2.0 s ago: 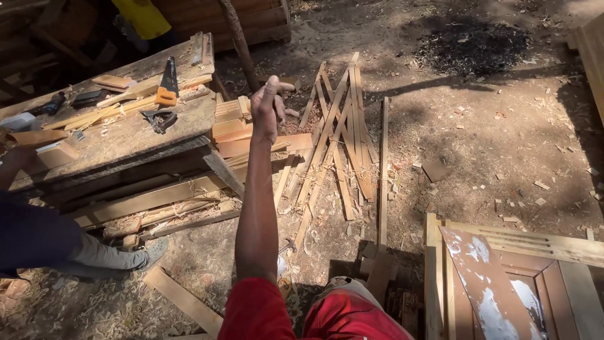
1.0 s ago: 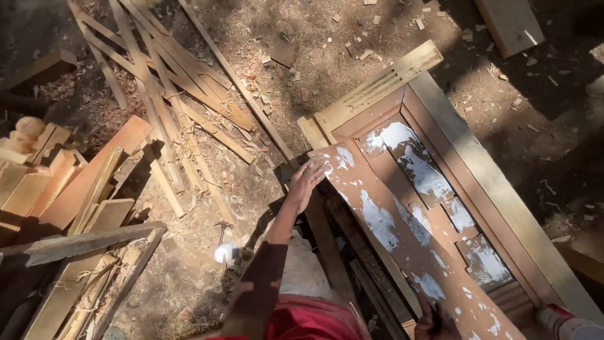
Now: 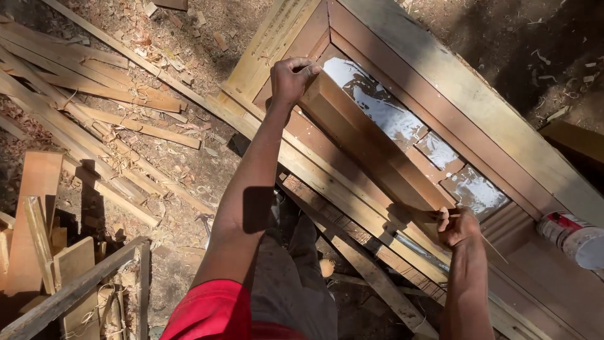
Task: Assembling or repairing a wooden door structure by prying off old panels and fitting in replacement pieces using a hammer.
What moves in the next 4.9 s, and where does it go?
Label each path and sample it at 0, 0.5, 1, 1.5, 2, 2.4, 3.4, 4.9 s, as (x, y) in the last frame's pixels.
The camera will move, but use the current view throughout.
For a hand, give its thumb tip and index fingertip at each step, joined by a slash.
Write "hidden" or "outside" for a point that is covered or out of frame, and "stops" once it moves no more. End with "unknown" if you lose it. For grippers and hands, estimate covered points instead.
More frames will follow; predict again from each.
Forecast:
brown wooden door panel: (377, 156) (386, 152) (392, 151) (403, 152) (410, 143) (391, 136) (414, 151) (414, 151)
steel claw hammer: (425, 255) (425, 255) (425, 255) (425, 255) (425, 255) (425, 255) (434, 258) (437, 263)
left hand: (319, 65)/(312, 61) (333, 56)/(325, 57) (328, 50)/(323, 51) (331, 56)/(328, 41) (362, 87)/(359, 60) (375, 93)/(363, 66) (425, 243)/(428, 236) (439, 242)/(443, 237)
right hand: (452, 207)/(445, 210) (468, 175)/(470, 174) (397, 201)/(434, 183) (407, 193)/(425, 177) (422, 172)/(427, 163) (417, 166)/(423, 156) (466, 269)/(467, 270) (440, 261)/(451, 275)

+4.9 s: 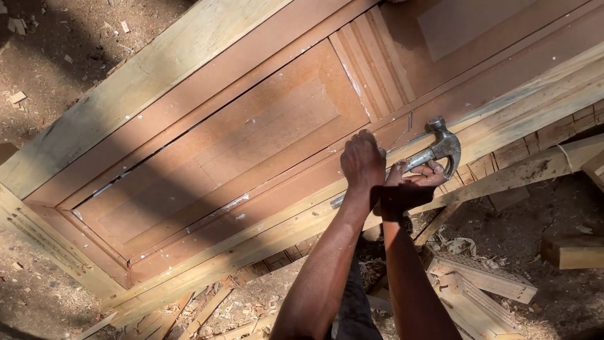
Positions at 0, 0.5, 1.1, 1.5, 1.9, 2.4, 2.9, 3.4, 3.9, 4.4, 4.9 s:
steel claw hammer: (420, 158) (416, 162) (410, 165) (408, 161) (414, 173) (423, 179) (429, 161) (421, 167) (426, 159) (374, 140) (404, 167)
small steel nail: hidden hidden hidden hidden (338, 127) (339, 119) (331, 107) (332, 114) (334, 119) (328, 119) (324, 116)
left hand: (379, 150)/(372, 144) (288, 84)/(290, 80) (294, 99)/(296, 95) (316, 108)/(313, 100) (336, 121)/(340, 122) (333, 117)/(340, 118) (330, 108)/(334, 104) (327, 113)/(334, 114) (326, 114)/(331, 117) (323, 119)/(327, 120) (322, 120)/(324, 115)
right hand: (404, 165)/(430, 163) (406, 163)/(428, 164) (403, 160)/(420, 168) (411, 175)/(411, 177) (377, 189)/(403, 179) (413, 205)/(400, 200) (417, 200)/(420, 184) (409, 197)/(415, 186) (422, 204)/(408, 200) (371, 187)/(384, 155) (394, 185)/(405, 162)

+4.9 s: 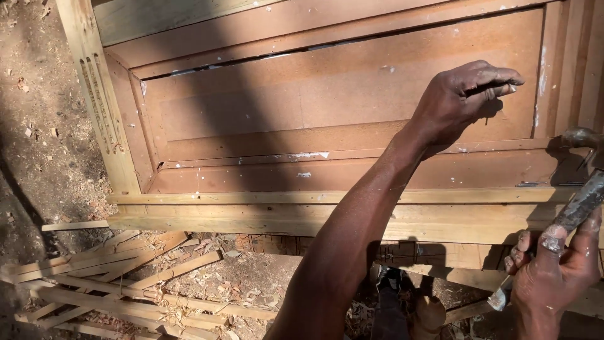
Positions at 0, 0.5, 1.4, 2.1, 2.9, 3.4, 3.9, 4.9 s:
steel claw hammer: (578, 208) outside outside (583, 131) (516, 151) outside outside outside
small steel nail: (513, 89) (514, 98) (503, 108) (502, 109) hidden hidden hidden hidden
small steel nail: hidden hidden hidden hidden (558, 177) (576, 162) (578, 115) (512, 52)
left hand: (502, 95)/(519, 86) (511, 95)/(518, 97) (502, 100)/(503, 108) (474, 90)/(484, 73) (492, 75)/(489, 69) (570, 163)/(563, 163) (550, 126)/(569, 114) (510, 50)/(512, 51)
right hand: (556, 224)/(592, 200) (560, 230)/(602, 202) (575, 231)/(578, 222) (560, 194)/(599, 166) (518, 203)/(537, 188) (603, 232)/outside (580, 223)/outside outside

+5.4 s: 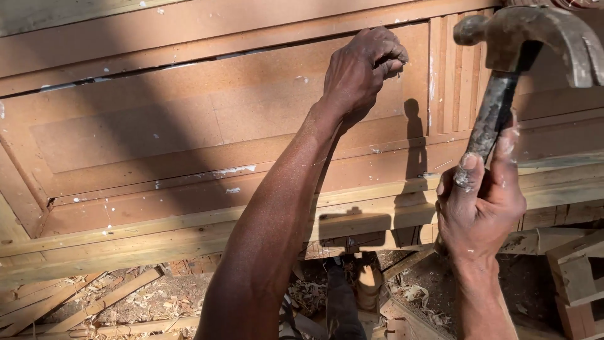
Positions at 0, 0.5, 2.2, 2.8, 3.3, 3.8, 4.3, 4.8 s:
steel claw hammer: (500, 90) (600, 119) (509, 199) (419, 180) (328, 160) (160, 107) (160, 115) (140, 155)
small steel nail: hidden hidden hidden hidden hidden hidden (88, 206) (106, 172)
left hand: (396, 63)/(407, 51) (363, 60)/(373, 37) (465, 159)/(469, 155) outside outside (73, 328)/(73, 315) (93, 209)/(90, 206) (99, 182)/(108, 182)
right hand: (479, 161)/(519, 125) (533, 178)/(582, 156) (492, 196)/(508, 180) unknown

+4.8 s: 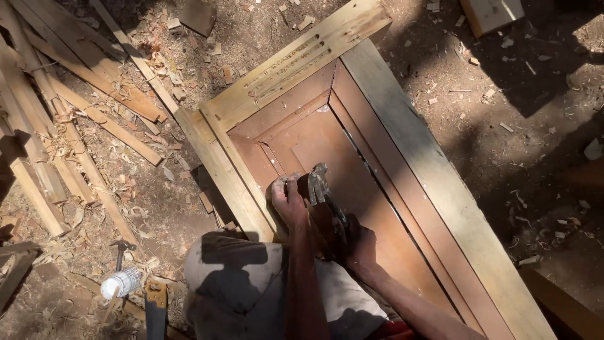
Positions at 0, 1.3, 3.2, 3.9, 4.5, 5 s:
steel claw hammer: (326, 198) (294, 153) (299, 162) (297, 134) (344, 169) (301, 175)
small steel nail: (302, 177) (288, 153) hidden hidden hidden hidden
left hand: (294, 176)/(293, 177) (291, 154)/(290, 154) (315, 168)/(273, 165) (311, 168)/(265, 163) (306, 171)/(263, 165) (309, 188)/(263, 165)
right hand: (333, 220)/(344, 228) (333, 188)/(319, 156) (330, 174)/(321, 155) (329, 155)/(318, 133) (358, 198)/(362, 174) (326, 198)/(338, 201)

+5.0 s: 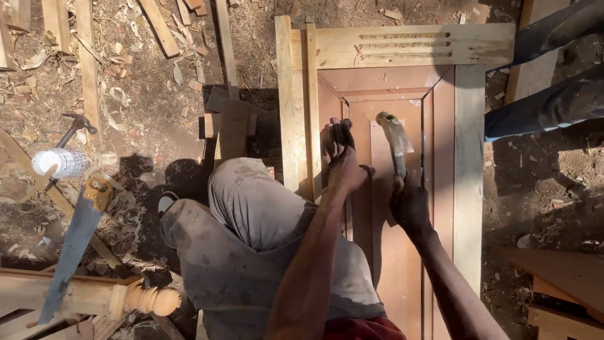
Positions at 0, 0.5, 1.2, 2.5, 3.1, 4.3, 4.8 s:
steel claw hammer: (396, 151) (380, 240) (362, 302) (362, 302) (362, 302) (362, 302) hidden
left hand: (370, 166)/(345, 122) (364, 151)/(342, 123) (335, 146)/(324, 111) (349, 172)/(343, 133) (353, 172)/(344, 133) (347, 168)/(353, 141) (400, 272)/(396, 259)
right hand: (411, 183)/(406, 191) (382, 263)/(388, 268) outside outside outside outside (411, 276)/(409, 279)

